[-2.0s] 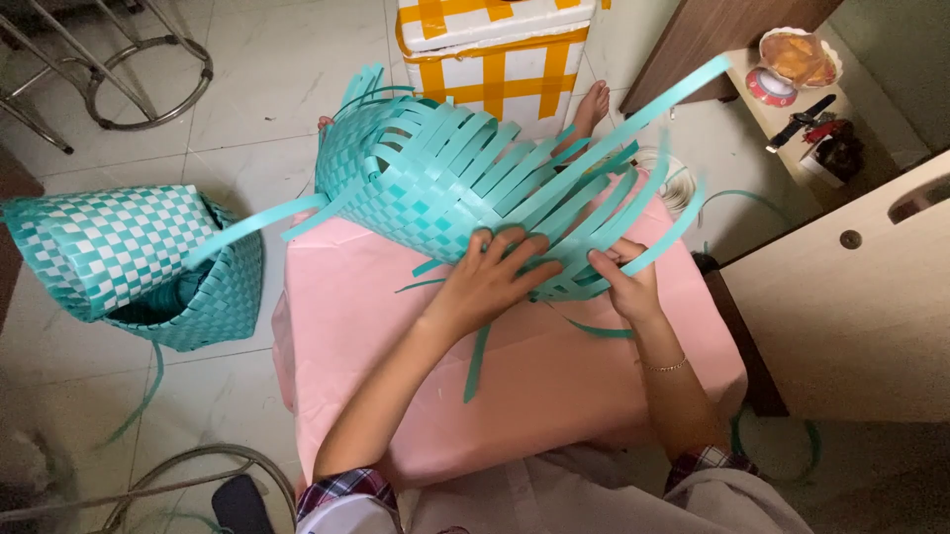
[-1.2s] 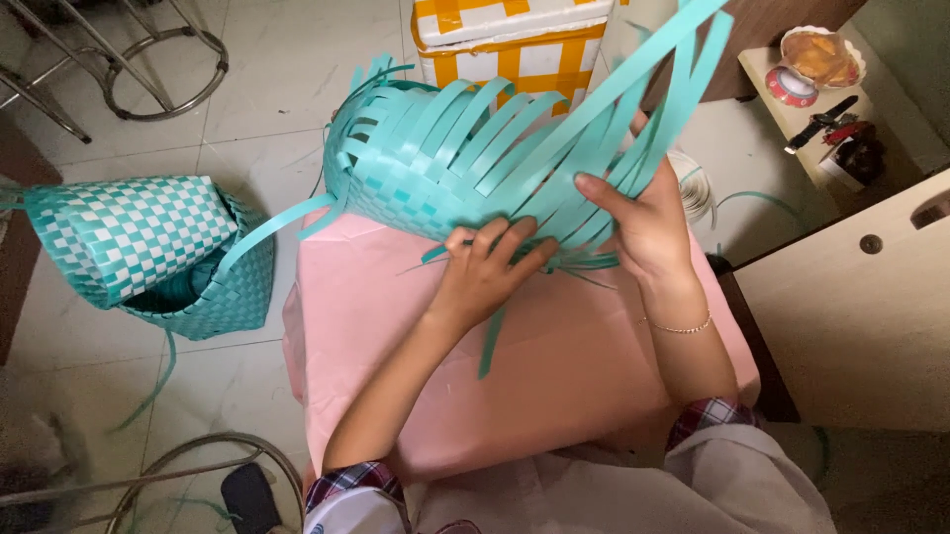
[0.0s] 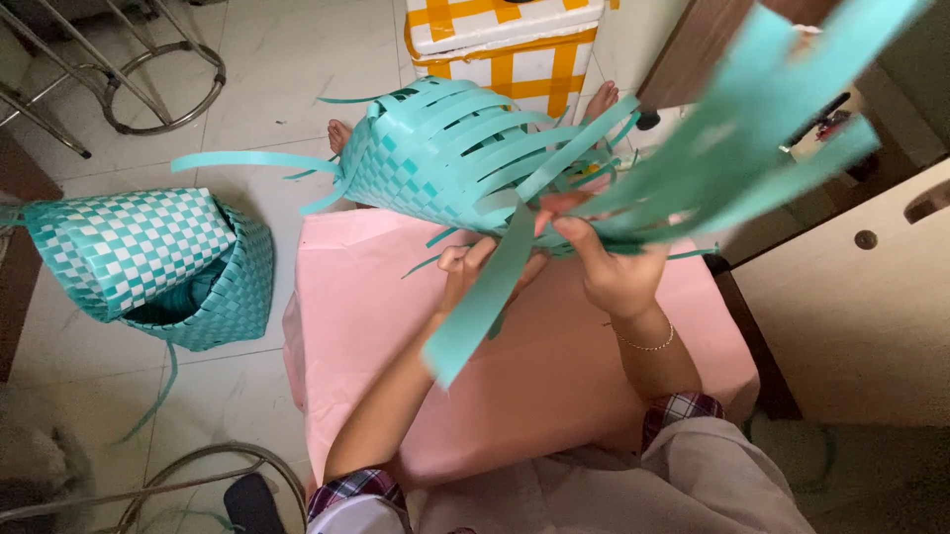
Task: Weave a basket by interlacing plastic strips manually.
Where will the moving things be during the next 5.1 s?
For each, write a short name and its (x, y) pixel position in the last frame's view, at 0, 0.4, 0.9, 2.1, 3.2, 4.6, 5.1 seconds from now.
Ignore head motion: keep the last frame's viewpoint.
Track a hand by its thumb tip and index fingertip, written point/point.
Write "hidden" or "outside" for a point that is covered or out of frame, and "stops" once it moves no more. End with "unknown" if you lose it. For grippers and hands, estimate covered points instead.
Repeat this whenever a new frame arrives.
partly woven teal plastic basket: (482, 168) (492, 176) (484, 210) (495, 200) (489, 209) (477, 211) (480, 214)
left hand: (527, 240)/(534, 250) (573, 293)/(587, 301) (528, 258)/(522, 239) (525, 233)/(516, 216) (505, 230)/(505, 220) (385, 234)/(405, 221) (410, 242)/(417, 215)
right hand: (551, 200)/(560, 185) (696, 253)/(632, 274) (720, 176)/(624, 156) (666, 137)/(669, 107) (611, 215)/(643, 190) (582, 273)/(627, 251) (580, 277)/(623, 252)

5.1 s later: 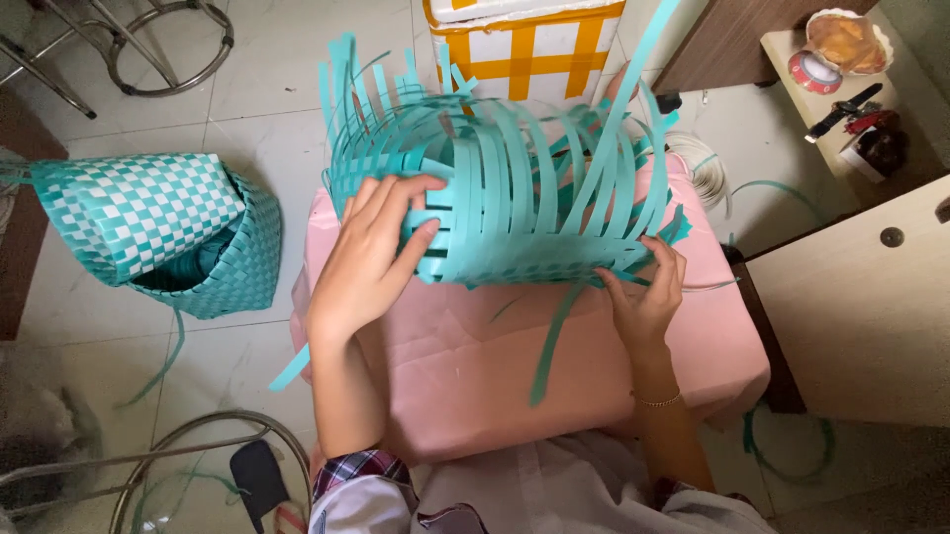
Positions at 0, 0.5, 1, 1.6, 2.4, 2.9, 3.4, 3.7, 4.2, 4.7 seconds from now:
partly woven teal plastic basket: (502, 196) (503, 192) (506, 193) (498, 201) (506, 209) (514, 213) (510, 211) (501, 210) stops
left hand: (433, 223)/(441, 195) (349, 194)/(366, 212) (350, 224)/(347, 231) (478, 234)/(477, 208) (481, 218)/(470, 202) (467, 202)/(453, 202) (440, 195)/(451, 175) (480, 216)/(479, 192) (467, 202)/(461, 187) (459, 204)/(447, 168)
right hand: (598, 265)/(645, 241) (600, 263)/(646, 241) (597, 265)/(641, 238) (597, 262)/(640, 240) (510, 236)/(513, 212) (490, 211)/(512, 172) (489, 213)/(530, 172) (478, 211)/(492, 196) (510, 213)/(516, 217) (504, 212)/(526, 199)

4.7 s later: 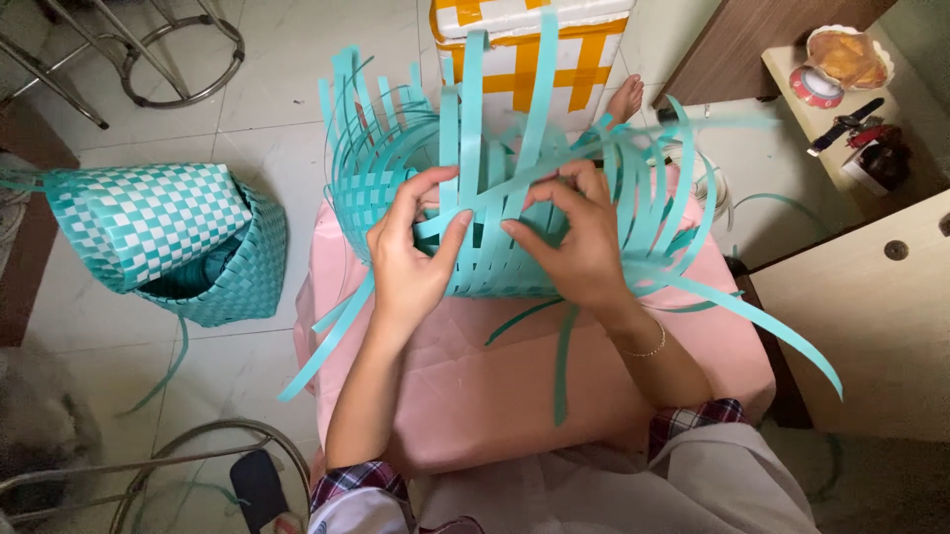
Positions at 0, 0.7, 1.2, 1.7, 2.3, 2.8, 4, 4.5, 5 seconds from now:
left hand: (462, 211)/(451, 176) (455, 216)/(462, 212) (464, 213)/(454, 184) (510, 260)/(514, 226) (514, 252)/(508, 222) (502, 235)/(481, 248) (502, 231)/(464, 244) (507, 235)/(485, 247) (486, 227)/(464, 233)
right hand: (506, 219)/(526, 207) (505, 221)/(532, 226) (505, 214)/(522, 221) (515, 224)/(549, 213) (573, 253)/(566, 233) (530, 253)/(529, 227) (505, 238)/(517, 237) (524, 238)/(535, 230) (520, 237)/(520, 225)

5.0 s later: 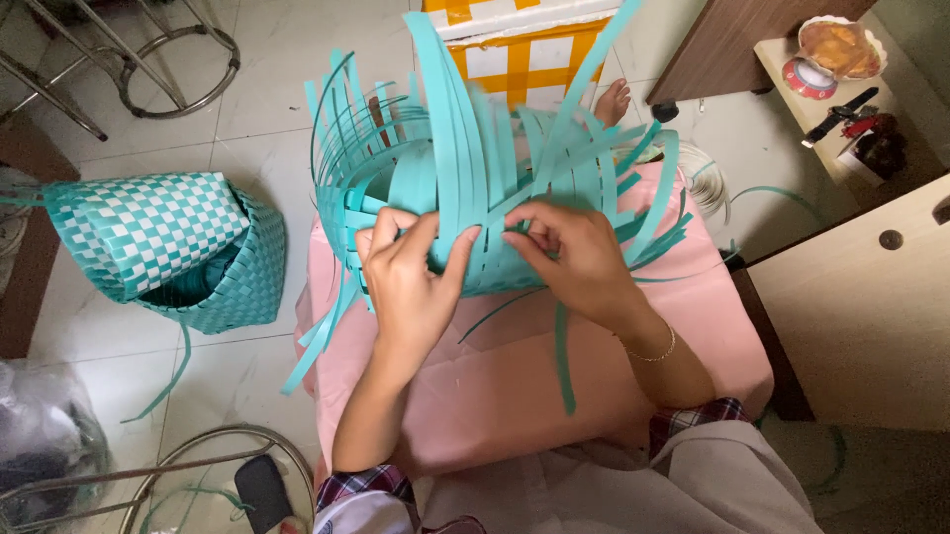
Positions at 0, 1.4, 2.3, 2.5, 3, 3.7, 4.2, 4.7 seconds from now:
left hand: (474, 230)/(452, 237) (482, 242)/(432, 167) (458, 232)/(405, 174) (453, 231)/(393, 170) (475, 237)/(427, 171) (510, 243)/(509, 211) (501, 225)/(500, 189) (468, 216)/(448, 174)
right hand: (509, 239)/(508, 227) (510, 245)/(502, 236) (501, 253)/(501, 244) (495, 248)/(499, 255) (507, 207)/(506, 193) (513, 208)/(516, 206) (514, 215)/(514, 210) (519, 209)/(535, 215)

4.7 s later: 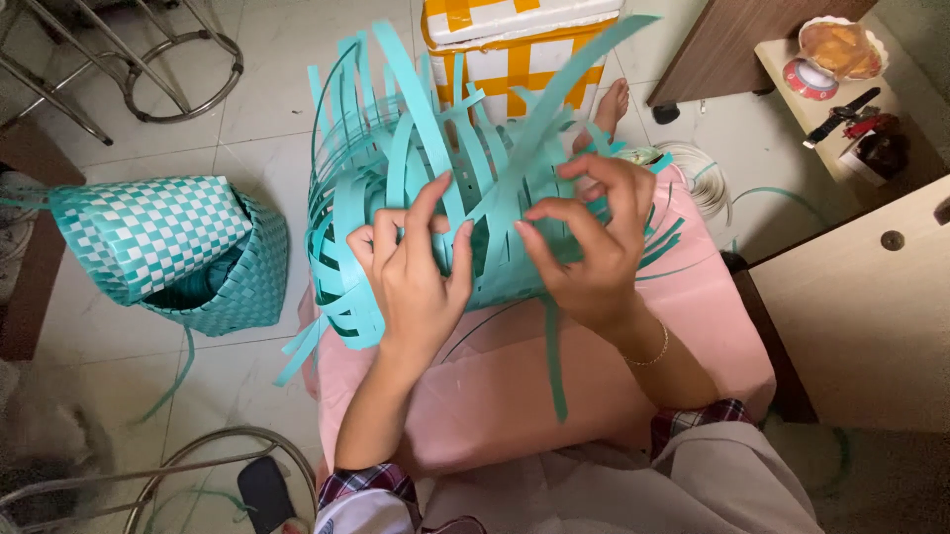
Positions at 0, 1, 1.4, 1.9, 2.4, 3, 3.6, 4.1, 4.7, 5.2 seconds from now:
partly woven teal plastic basket: (466, 223) (470, 226) (471, 226) (473, 226) (470, 227) (459, 228) (464, 211) (459, 219) (435, 223) (431, 222)
left hand: (465, 219)/(445, 177) (471, 230)/(438, 168) (475, 230)/(455, 179) (472, 237)/(470, 214) (487, 231)/(468, 200) (457, 226)/(428, 195) (498, 252)/(481, 207) (499, 248)/(497, 211) (464, 221)/(445, 233) (458, 211)/(433, 226)
right hand: (515, 211)/(530, 217) (496, 224)/(508, 224) (496, 228)/(513, 220) (511, 211)/(501, 206) (494, 236)/(517, 187) (488, 258)/(508, 254) (512, 200)/(528, 204) (540, 218)/(541, 207) (487, 225)/(480, 205) (482, 235)/(481, 224)

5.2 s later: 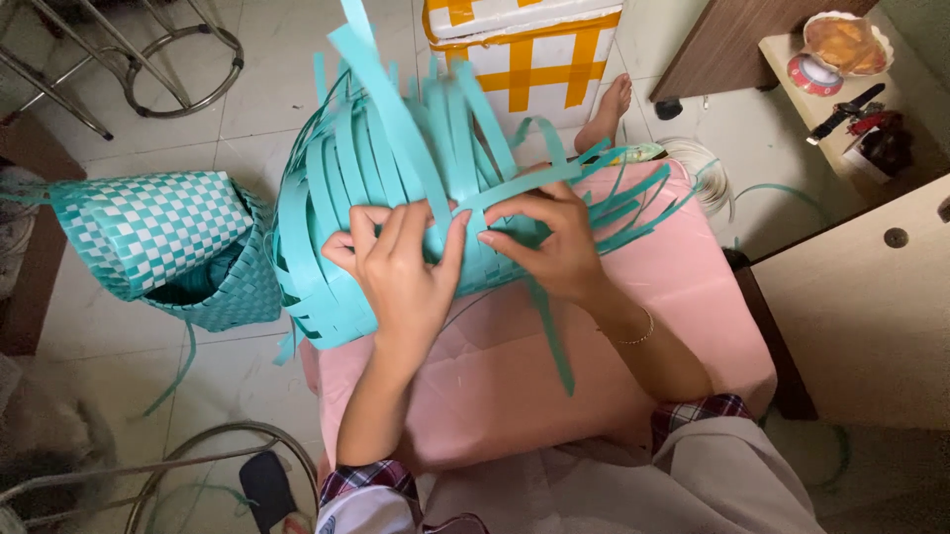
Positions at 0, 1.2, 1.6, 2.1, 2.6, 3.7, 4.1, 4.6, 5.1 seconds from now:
partly woven teal plastic basket: (433, 220) (433, 219) (433, 216) (424, 213) (423, 214) (417, 207) stops
left hand: (460, 208)/(435, 223) (464, 215)/(435, 254) (463, 215)/(443, 248) (444, 194)/(422, 235) (451, 205)/(420, 248) (440, 206)/(429, 224) (441, 203)/(422, 237) (437, 202)/(421, 236) (431, 203)/(419, 231)
right hand: (484, 232)/(483, 221) (485, 219)/(496, 228) (502, 208)/(514, 207) (497, 223)/(520, 220) (498, 199)/(508, 202) (517, 227)/(508, 231) (569, 168)/(547, 151) (560, 191)/(565, 126) (556, 195)/(552, 121)

